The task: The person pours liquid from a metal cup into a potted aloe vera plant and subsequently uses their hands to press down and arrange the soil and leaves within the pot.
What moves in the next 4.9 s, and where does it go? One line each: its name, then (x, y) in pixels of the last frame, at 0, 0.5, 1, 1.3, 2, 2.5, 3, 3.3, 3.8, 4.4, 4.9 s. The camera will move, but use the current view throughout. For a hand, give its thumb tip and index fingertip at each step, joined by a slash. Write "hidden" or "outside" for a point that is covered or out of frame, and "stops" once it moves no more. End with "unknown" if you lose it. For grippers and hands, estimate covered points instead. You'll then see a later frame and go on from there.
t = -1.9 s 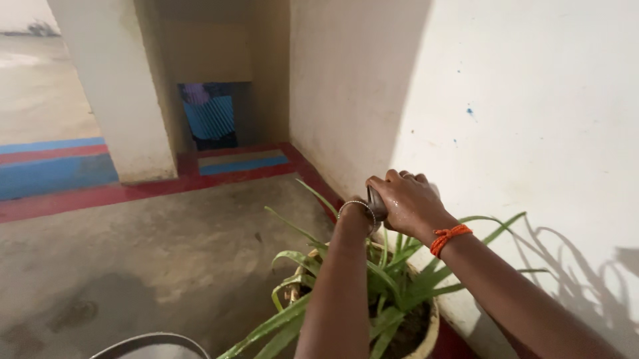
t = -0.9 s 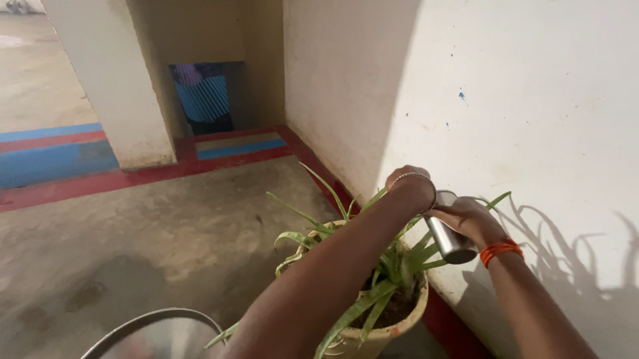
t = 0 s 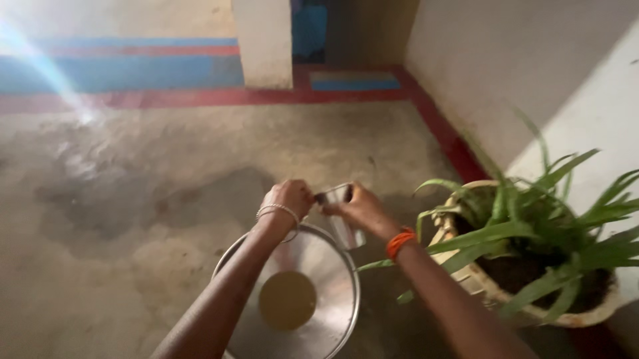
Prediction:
small steel cup: (342, 216) (305, 301) (311, 337) (311, 279) (338, 208) (498, 145) (564, 132) (591, 133) (575, 182) outside outside
wide steel basin: (288, 297) (292, 301) (296, 308) (295, 301) (296, 275) stops
left hand: (311, 195)/(306, 198) (225, 261)/(224, 259) (237, 257)/(238, 253) (229, 250)/(233, 247) (314, 229)/(316, 185) (481, 171)/(497, 115) (554, 168)/(553, 101) (573, 167)/(583, 103) (555, 213)/(565, 158) (618, 238)/(636, 181) (637, 236)/outside
right hand: (322, 209)/(339, 204) (286, 302)/(307, 281) (298, 319)/(312, 314) (301, 288)/(321, 265) (321, 208)/(352, 178) (519, 140)/(499, 157) (539, 162)/(534, 160) (565, 161)/(556, 165) (554, 215)/(556, 214) (602, 231)/(602, 233) (631, 240)/(633, 243)

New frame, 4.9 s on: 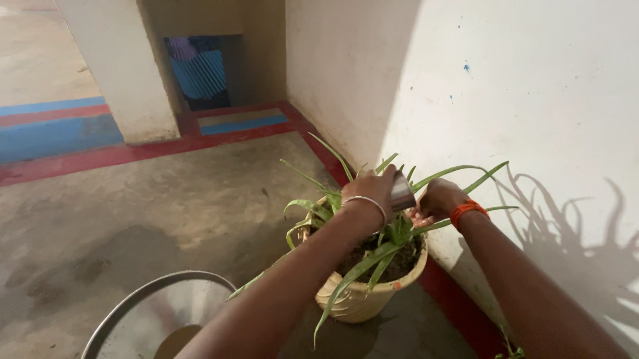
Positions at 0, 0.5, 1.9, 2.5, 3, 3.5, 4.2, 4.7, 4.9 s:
small steel cup: (397, 192) (405, 193) (327, 161) (327, 162) (253, 164) (185, 249) (171, 322) (180, 311) (201, 304)
wide steel basin: (168, 325) (168, 325) (168, 325) (168, 325) (168, 325) (168, 325) (173, 337) (167, 347) (166, 355)
left hand: (389, 215)/(391, 174) (403, 213)/(406, 169) (326, 174)/(322, 143) (318, 182)/(311, 145) (268, 193)/(234, 145) (167, 277)/(163, 250) (110, 319)/(106, 312) (96, 325)/(99, 318) (102, 318)/(106, 312)
right hand: (420, 216)/(423, 218) (407, 201)/(398, 205) (343, 178)/(343, 185) (345, 165)/(340, 164) (244, 172)/(264, 138) (183, 255)/(199, 219) (162, 334)/(177, 298) (183, 326)/(163, 305) (200, 325)/(177, 324)

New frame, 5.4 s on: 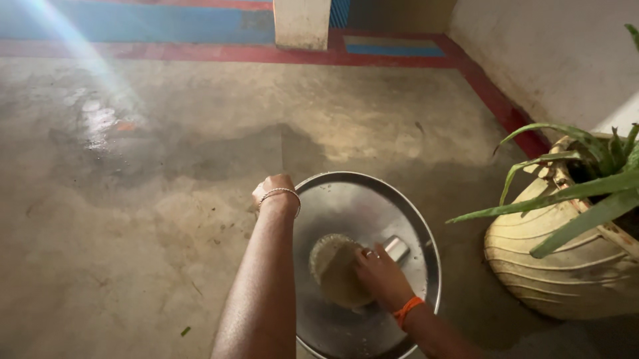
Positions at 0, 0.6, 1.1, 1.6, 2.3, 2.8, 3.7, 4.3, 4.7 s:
small steel cup: (387, 253) (350, 240) (432, 146) (618, 97) outside outside outside outside outside
wide steel basin: (351, 265) (352, 255) (371, 226) stops
left hand: (287, 199)/(287, 192) (286, 198)/(285, 190) (345, 147)/(350, 148) (634, 143)/(591, 80) outside outside outside outside outside
right hand: (367, 281)/(361, 266) (347, 259)/(351, 221) (428, 141)/(451, 117) outside (632, 156)/(617, 156) (631, 152)/(625, 164) (599, 179)/(595, 177) (609, 178)/(592, 183) (599, 179)/(587, 178)

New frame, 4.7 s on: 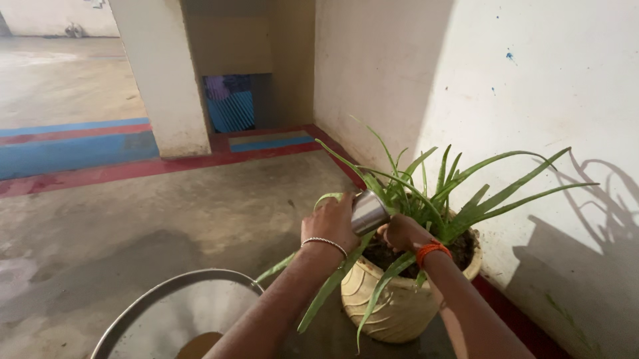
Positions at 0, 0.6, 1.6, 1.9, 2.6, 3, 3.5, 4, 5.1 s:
small steel cup: (365, 213) (370, 205) (398, 170) (378, 169) (206, 223) (117, 261) (48, 331) outside (51, 353)
wide steel basin: (183, 321) (183, 321) (183, 321) (183, 321) (183, 321) (183, 321) (183, 321) (183, 321) (157, 351)
left hand: (356, 237)/(351, 201) (352, 225)/(357, 192) (394, 171)/(390, 150) (362, 178)/(363, 152) (234, 232)/(203, 202) (144, 261)/(111, 237) (75, 325)/(19, 306) outside/(14, 345) (84, 348)/(83, 345)
right hand: (384, 231)/(380, 231) (393, 222)/(388, 227) (407, 188)/(403, 183) (388, 178)/(385, 181) (231, 217)/(230, 195) (185, 262)/(184, 241) (130, 297)/(129, 283) (140, 310)/(138, 299) (274, 309)/(275, 303)

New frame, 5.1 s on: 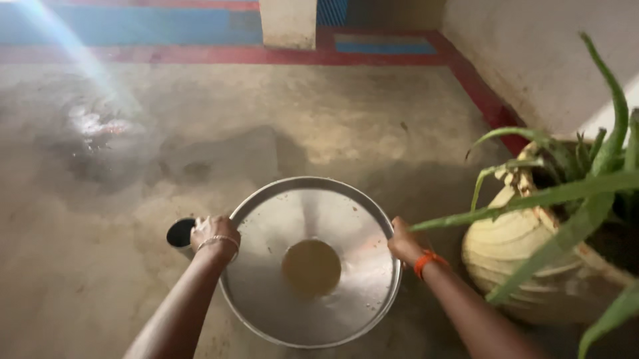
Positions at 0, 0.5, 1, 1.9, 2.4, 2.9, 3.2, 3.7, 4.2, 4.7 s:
wide steel basin: (310, 262) (297, 221) (337, 91) outside outside outside outside outside outside outside
left hand: (230, 233)/(226, 229) (194, 173)/(195, 173) (114, 105)/(126, 93) (410, 133)/(383, 111) (550, 178)/(520, 176) (605, 226)/(575, 235) (601, 234)/(577, 242) outside outside (618, 355)/(585, 345)
right hand: (397, 243)/(396, 236) (387, 229)/(389, 225) (447, 186)/(436, 157) outside outside outside outside outside outside outside

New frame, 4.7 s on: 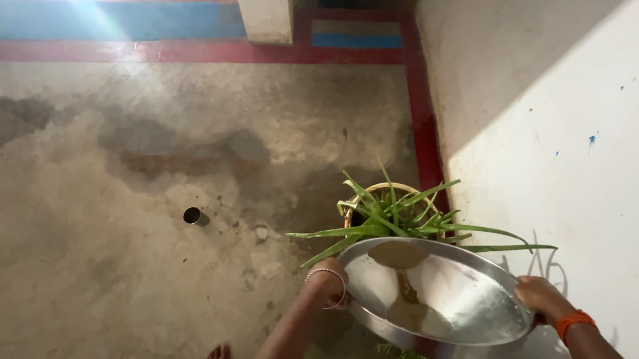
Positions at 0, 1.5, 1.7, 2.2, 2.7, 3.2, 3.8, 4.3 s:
wide steel basin: (434, 294) (426, 255) (424, 267) (417, 268) (416, 277) (413, 263) (424, 269) (417, 257)
left hand: (339, 300)/(331, 295) (338, 230)/(336, 199) (329, 237)/(332, 210) (337, 229)/(345, 198) (324, 238)/(329, 214) (336, 223)/(342, 193) (346, 223)/(354, 195) (336, 229)/(334, 202)
right hand: (520, 293)/(510, 293) (505, 292)/(505, 281) (508, 287)/(506, 284) (488, 319)/(488, 311) (498, 301)/(496, 305) (482, 319)/(489, 294) (492, 323)/(490, 309) (500, 293)/(500, 285)

